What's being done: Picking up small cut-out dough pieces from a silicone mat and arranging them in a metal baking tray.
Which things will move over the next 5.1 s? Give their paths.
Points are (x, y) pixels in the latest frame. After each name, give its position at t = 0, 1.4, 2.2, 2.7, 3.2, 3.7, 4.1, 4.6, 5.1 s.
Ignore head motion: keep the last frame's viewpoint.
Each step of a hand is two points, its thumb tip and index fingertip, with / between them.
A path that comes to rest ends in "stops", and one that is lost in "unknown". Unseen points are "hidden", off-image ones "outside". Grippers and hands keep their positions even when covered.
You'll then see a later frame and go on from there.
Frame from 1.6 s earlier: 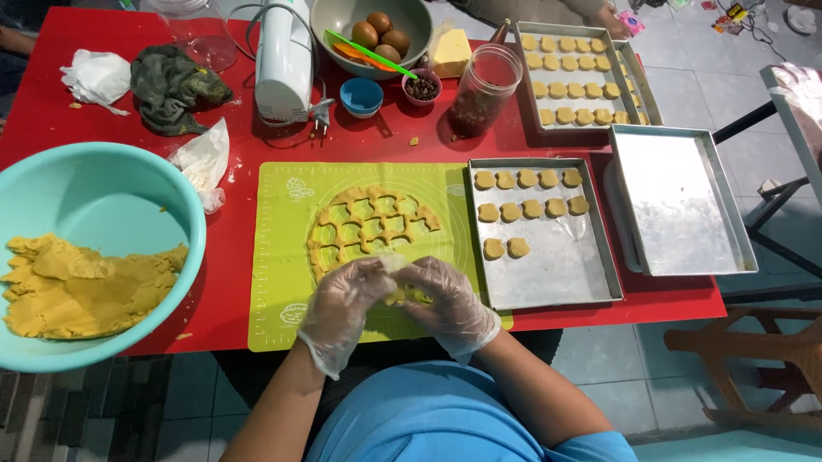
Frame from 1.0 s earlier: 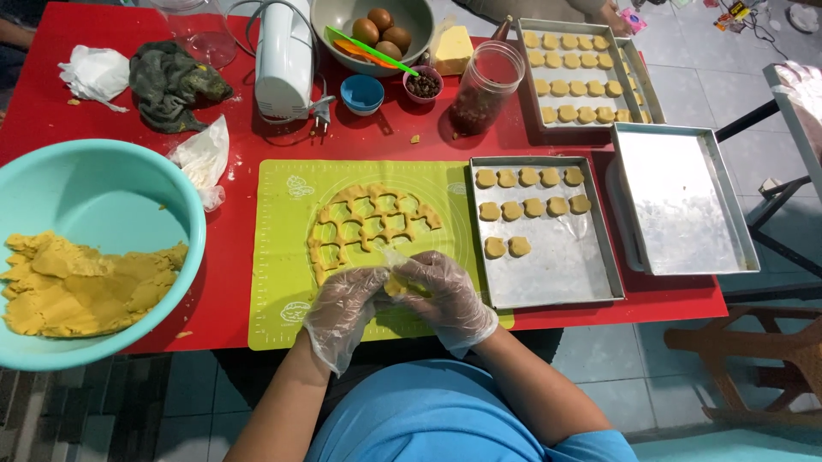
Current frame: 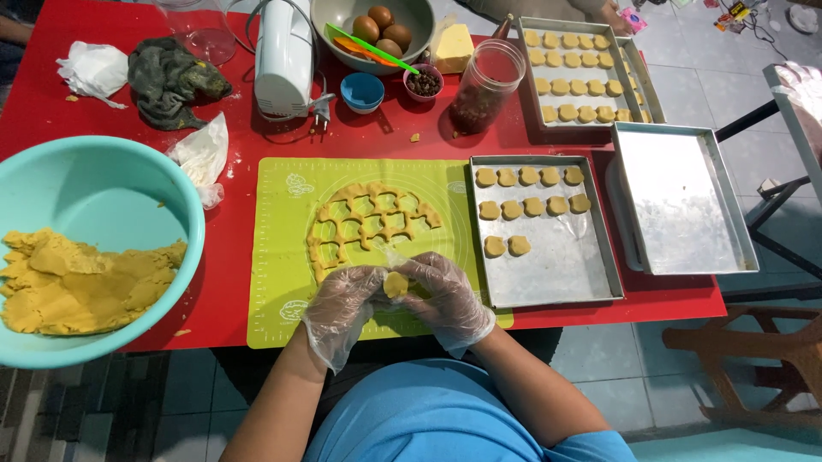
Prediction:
cut-out yellow dough cookie: (396, 285) (436, 260) (541, 237) stops
left hand: (392, 272)/(395, 267) (381, 276)/(380, 254) stops
right hand: (391, 301)/(396, 264) (420, 279)/(429, 248) (536, 253)/(547, 219) (539, 261)/(540, 228) (542, 257)/(539, 228) (555, 237)/(548, 223) (552, 243)/(543, 229) (540, 252)/(538, 228) (529, 258)/(540, 221)

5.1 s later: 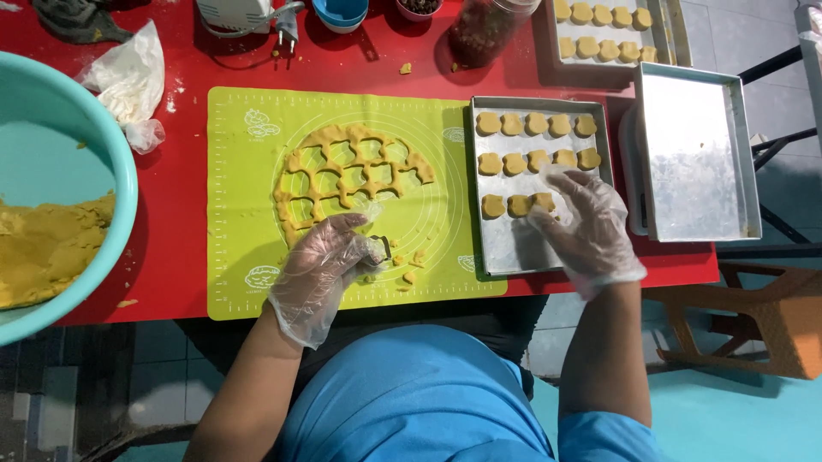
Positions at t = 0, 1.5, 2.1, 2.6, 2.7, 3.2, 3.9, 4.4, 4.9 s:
small metal cookie cutter: (378, 249) (401, 215) (401, 215) (401, 215) (401, 215) (401, 215) (401, 215) (401, 215) (404, 209)
scrap of yellow dough: (420, 168) (399, 168) (406, 161) (419, 145) (425, 156) (444, 180) (451, 163) (428, 193) (412, 201)
left hand: (365, 244)/(361, 217) (331, 244)/(295, 196) (330, 243)/(297, 194) (328, 244)/(297, 195) (328, 242)/(297, 195) (328, 243)/(297, 195) (334, 245)/(296, 194) (396, 222)/(394, 191) (409, 215)/(405, 198)
right hand: (531, 222)/(547, 180) (373, 199)/(400, 175) (403, 175)/(398, 167) (424, 160)/(413, 147) (432, 165)/(413, 130) (438, 171)/(421, 144) (447, 176)/(437, 146) (421, 203)/(412, 184) (421, 202)/(415, 191)

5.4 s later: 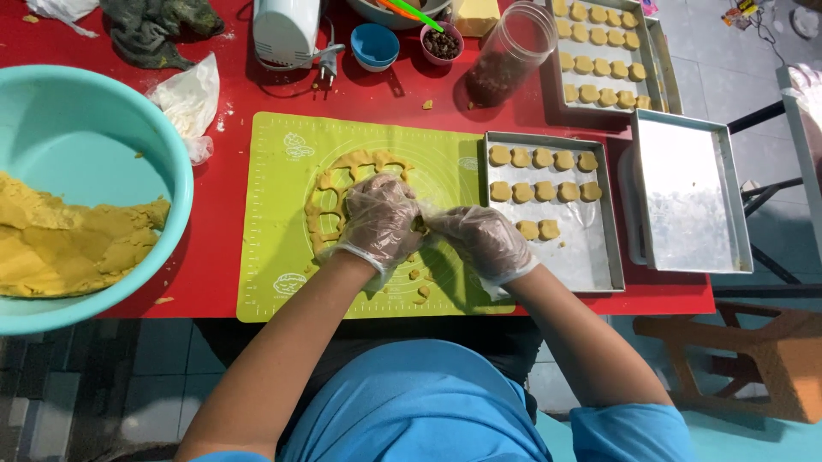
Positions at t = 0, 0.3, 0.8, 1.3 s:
right hand: (436, 232)/(423, 226) (429, 224)/(420, 227) (427, 227)/(435, 212) (432, 233)/(427, 218)

